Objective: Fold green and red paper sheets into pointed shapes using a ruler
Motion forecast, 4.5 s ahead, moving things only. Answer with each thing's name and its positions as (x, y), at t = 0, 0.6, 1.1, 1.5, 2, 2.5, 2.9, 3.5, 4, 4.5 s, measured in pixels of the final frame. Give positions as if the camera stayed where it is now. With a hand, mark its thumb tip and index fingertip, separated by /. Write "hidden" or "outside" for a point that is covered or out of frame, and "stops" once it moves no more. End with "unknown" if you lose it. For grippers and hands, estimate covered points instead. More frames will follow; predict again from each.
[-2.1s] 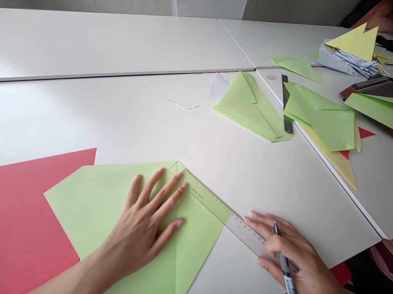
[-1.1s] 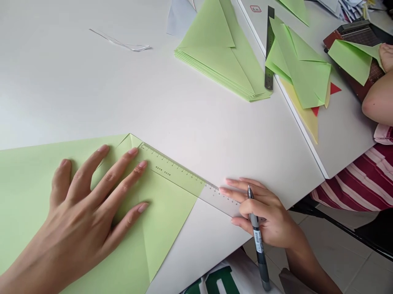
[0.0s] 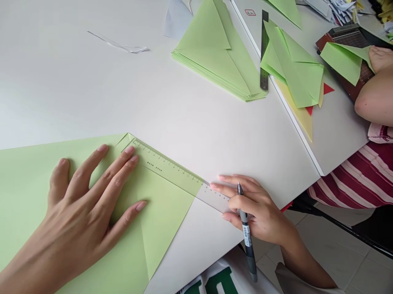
clear plastic ruler: (198, 188) (200, 188) (202, 191) (207, 193) (207, 195) stops
black and silver pen: (247, 232) (247, 231) (244, 226) (241, 215) (270, 181) (149, 117) (152, 122) (148, 123) stops
right hand: (227, 208)/(233, 221) (227, 208)/(229, 217) (226, 211)/(230, 218) (230, 208)/(234, 220) (248, 168)/(223, 167) (129, 140)/(144, 145) (131, 140)/(146, 147) (128, 141)/(144, 148) stops

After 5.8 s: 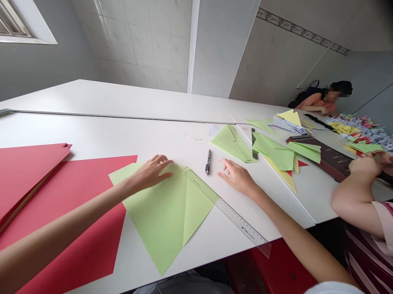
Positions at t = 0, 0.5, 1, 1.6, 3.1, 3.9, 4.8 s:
folded green paper sheet: (166, 204) (147, 204) (146, 165) (208, 142) (212, 146) stops
clear plastic ruler: (224, 207) (220, 195) (220, 199) (220, 199) (220, 199) (222, 201) (218, 202)
single red paper sheet: (77, 225) (77, 225) (77, 225) (77, 225) hidden (136, 209) (141, 202)
left hand: (173, 173)/(174, 163) (149, 175)/(144, 175) (120, 159)/(119, 156) (179, 193)/(180, 196) unknown
right hand: (219, 173)/(217, 162) (216, 197)/(212, 183) (217, 201)/(206, 184) (228, 150)/(229, 151) (241, 149)/(240, 150) (226, 233)/(223, 202) (254, 250)/(227, 224)

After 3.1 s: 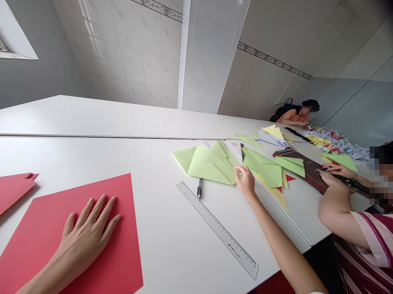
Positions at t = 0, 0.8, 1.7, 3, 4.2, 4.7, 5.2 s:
folded green paper sheet: (204, 163) (204, 163) (204, 163) (204, 163) (204, 163) (192, 195) (196, 189)
clear plastic ruler: (214, 226) (219, 230) (215, 231) (265, 191) (188, 245) (196, 250) (191, 235)
black and silver pen: (200, 189) (200, 189) (200, 189) (200, 189) (201, 195) (189, 253) (193, 210)
single red paper sheet: hidden (110, 255) (118, 246) outside (180, 271) (191, 282) (200, 272)
right hand: (234, 169)/(233, 170) (227, 275)/(221, 234) (259, 292)/(227, 262) (283, 259)/(281, 227) (210, 191)/(203, 195) (196, 263)/(189, 270) (197, 218)/(195, 221)

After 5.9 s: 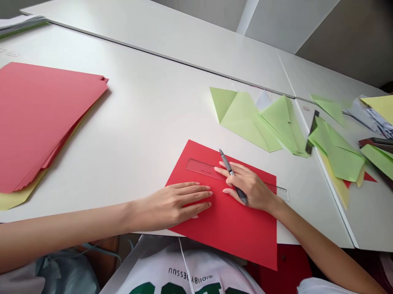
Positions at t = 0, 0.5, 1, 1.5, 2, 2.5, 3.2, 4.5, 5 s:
clear plastic ruler: (236, 179) (225, 162) (228, 162) (229, 161) (229, 161) (229, 161) (226, 156) (231, 154) (231, 154)
black and silver pen: (233, 176) (225, 156) (224, 154) (225, 154) (226, 153) (227, 153) (228, 151) (295, 196) (294, 196)
single red paper sheet: (224, 200) (217, 197) (220, 197) (220, 196) (220, 196) (220, 196) (215, 191) (220, 190) (221, 193)
left hand: (196, 213)/(214, 205) (201, 206)/(224, 195) (200, 207)/(221, 196) (201, 207)/(222, 196) (201, 207)/(224, 196) (196, 177)/(202, 152) (197, 175)/(204, 150) stops
right hand: (226, 188)/(228, 190) (222, 165)/(210, 167) (222, 162)/(214, 168) (223, 162)/(217, 169) (223, 162)/(212, 165) (225, 161)/(215, 165) (225, 159)/(213, 160) (275, 194)/(271, 189) (275, 194)/(272, 195)

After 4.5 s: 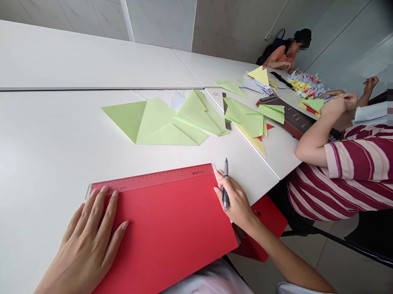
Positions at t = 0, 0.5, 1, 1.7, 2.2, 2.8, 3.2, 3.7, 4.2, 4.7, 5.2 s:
clear plastic ruler: (158, 179) (158, 180) (160, 185) (165, 188) (167, 187) (167, 187) (166, 187) (158, 182) (157, 178) stops
black and silver pen: (225, 185) (225, 185) (231, 176) (213, 148) stops
single red paper sheet: (160, 229) (161, 232) (165, 236) (164, 238) (163, 239) (164, 240) (163, 240) (158, 235) (160, 228) (160, 227) (159, 224)
left hand: (120, 232)/(119, 200) (119, 233)/(117, 198) (125, 233)/(115, 202) (127, 236)/(115, 205) (126, 236)/(115, 205) (125, 235)/(116, 205) (125, 235)/(115, 204) (120, 232)/(116, 198) (125, 238)/(123, 209) (129, 237)/(131, 214) (127, 239)/(132, 217)
right hand: (216, 189)/(212, 187) (216, 189)/(214, 192) (220, 181)/(222, 181) (206, 177)/(203, 163) (206, 180)/(201, 168) (207, 179)/(201, 168) (207, 180)/(200, 167) (214, 174)/(209, 160) (215, 172)/(212, 166) (215, 171)/(214, 166) (214, 171)/(216, 171)

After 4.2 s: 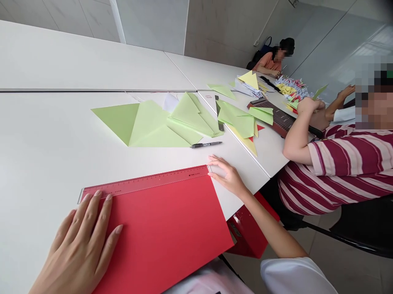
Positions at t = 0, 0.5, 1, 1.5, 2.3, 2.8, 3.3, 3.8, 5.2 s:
clear plastic ruler: (152, 180) (153, 181) (151, 180) (151, 181) (133, 175) (149, 199) (150, 268) (163, 268) (168, 272)
single red paper sheet: (155, 231) (156, 230) (155, 228) (149, 222) (142, 214) (146, 217) (155, 212) (159, 213) (152, 219)
left hand: (119, 243)/(117, 213) (123, 242)/(126, 218) (121, 245)/(127, 221) unknown
right hand: (210, 173)/(207, 168) (209, 172)/(208, 168) (209, 172)/(210, 172) (211, 172)/(208, 173) (166, 184)/(154, 168) (175, 214)/(162, 196) (186, 277)/(164, 262) (196, 269)/(175, 272) (200, 270)/(177, 277)

